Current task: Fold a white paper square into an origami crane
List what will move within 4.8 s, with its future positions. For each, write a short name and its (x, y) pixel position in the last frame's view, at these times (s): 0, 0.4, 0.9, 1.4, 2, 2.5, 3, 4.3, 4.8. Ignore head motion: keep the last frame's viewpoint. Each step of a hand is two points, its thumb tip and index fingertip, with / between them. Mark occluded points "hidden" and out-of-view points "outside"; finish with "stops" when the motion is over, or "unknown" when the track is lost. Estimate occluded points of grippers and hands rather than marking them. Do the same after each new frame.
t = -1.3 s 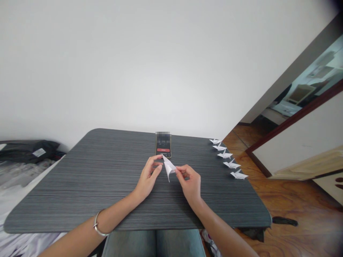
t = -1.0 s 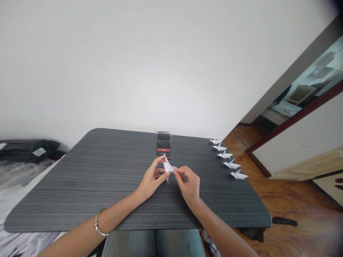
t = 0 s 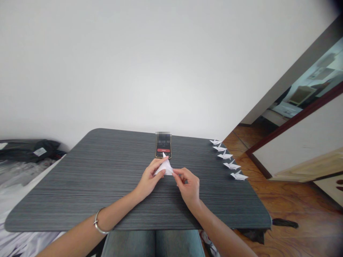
left hand: (166, 170)/(169, 158) (166, 169)/(168, 158) (167, 171)/(173, 164) (167, 171)/(169, 157) (167, 172)/(172, 160) (166, 172)/(169, 159) (164, 169)/(168, 161) (165, 170)/(167, 165) (166, 171)/(167, 165)
right hand: (175, 174)/(172, 172) (174, 175)/(171, 173) (171, 175)/(171, 171) (172, 175)/(169, 173) (174, 174)/(170, 174) (175, 174)/(171, 172) (176, 172)/(172, 171) (165, 180)/(164, 174) (166, 178)/(165, 173)

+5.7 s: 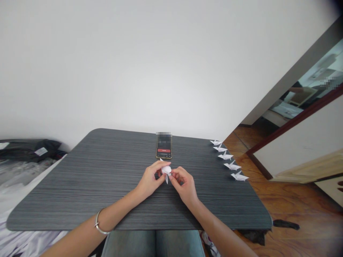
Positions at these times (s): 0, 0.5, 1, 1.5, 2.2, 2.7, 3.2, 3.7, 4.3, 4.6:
partly folded white paper crane: (167, 171) (168, 173) (169, 173) (169, 173) (167, 178) (167, 179) (166, 181) (168, 180) (166, 175) (169, 174)
left hand: (166, 174)/(172, 164) (166, 176)/(174, 166) (167, 176)/(174, 166) (168, 177)/(174, 166) (165, 177)/(174, 169) (167, 174)/(172, 173) (168, 176)/(172, 170) (171, 179)/(172, 177) (166, 173)/(168, 168) (168, 173)/(170, 171)
right hand: (171, 177)/(169, 176) (168, 177)/(171, 185) (169, 175)/(168, 179) (169, 176)/(171, 179) (174, 174)/(171, 175) (174, 174)/(171, 175) (171, 176)/(167, 176) (174, 174)/(172, 177) (171, 174)/(173, 168) (171, 174)/(171, 170)

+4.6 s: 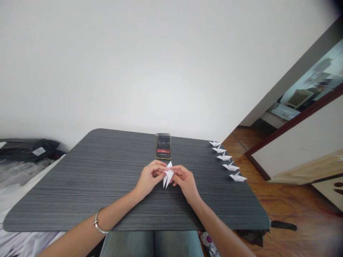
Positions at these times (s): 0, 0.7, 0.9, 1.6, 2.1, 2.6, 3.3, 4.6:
partly folded white paper crane: (168, 174) (169, 174) (170, 174) (170, 175) (169, 177) (170, 184) stops
left hand: (168, 174)/(169, 171) (167, 176)/(170, 175) (168, 177)/(170, 175) (170, 171)/(166, 170) (172, 178)/(170, 172) (175, 180)/(169, 183) (175, 184)/(166, 184) (173, 183)/(171, 180)
right hand: (171, 174)/(171, 171) (172, 176)/(171, 174) (171, 177)/(171, 174) (173, 174)/(176, 169) (173, 173)/(173, 173) (173, 173)/(175, 179) stops

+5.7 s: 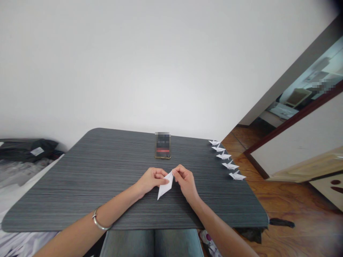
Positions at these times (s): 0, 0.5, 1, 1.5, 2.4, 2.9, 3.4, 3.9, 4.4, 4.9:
left hand: (172, 182)/(170, 179) (170, 180)/(168, 179) (171, 181)/(167, 181) (172, 181)/(167, 182) (171, 182)/(167, 183) (171, 178)/(166, 181) (172, 179)/(165, 182) (169, 173)/(165, 181) stops
right hand: (173, 170)/(174, 178) (170, 173)/(170, 177) (170, 173)/(170, 179) (170, 174)/(169, 178) (167, 176)/(168, 178) (175, 169)/(169, 176) (170, 172)/(170, 179) (170, 173)/(171, 178) (172, 171)/(173, 177) (178, 166)/(171, 174)

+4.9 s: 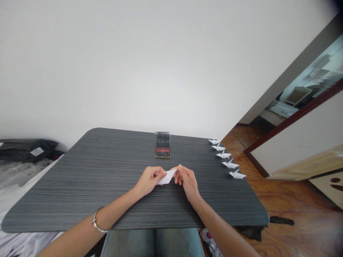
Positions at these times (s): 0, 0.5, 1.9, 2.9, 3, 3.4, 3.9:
partly folded white paper crane: (167, 176) (166, 175) (169, 167) (170, 172) (171, 172) (172, 171) (166, 174)
left hand: (169, 173)/(166, 180) (168, 170)/(166, 178) (167, 170)/(167, 177) (170, 173)/(167, 175) (170, 175)/(168, 174) (172, 182)/(171, 174) (168, 170)/(163, 174)
right hand: (178, 166)/(171, 173) (180, 165)/(174, 170) (171, 173)/(170, 174) (171, 171)/(173, 180) (172, 171)/(174, 179) (176, 169)/(176, 177) (164, 178)/(163, 183)

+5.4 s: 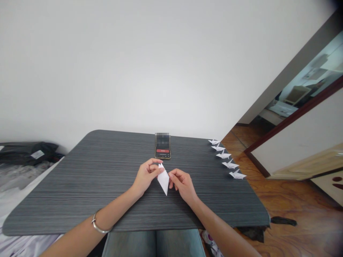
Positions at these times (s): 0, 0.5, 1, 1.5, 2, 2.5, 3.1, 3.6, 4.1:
partly folded white paper crane: (163, 178) (163, 178) (170, 172) (170, 174) (171, 172) (172, 173) (171, 179) stops
left hand: (164, 169)/(162, 163) (165, 169)/(162, 163) (168, 174)/(164, 170) (170, 175)/(167, 176) (169, 175)/(167, 171) (169, 176)/(169, 170) (168, 177)/(168, 173) stops
right hand: (170, 173)/(169, 179) (168, 177)/(167, 179) (173, 173)/(175, 177) (168, 177)/(170, 178) (170, 175)/(174, 179) (172, 176)/(174, 180) (175, 176)/(175, 182) stops

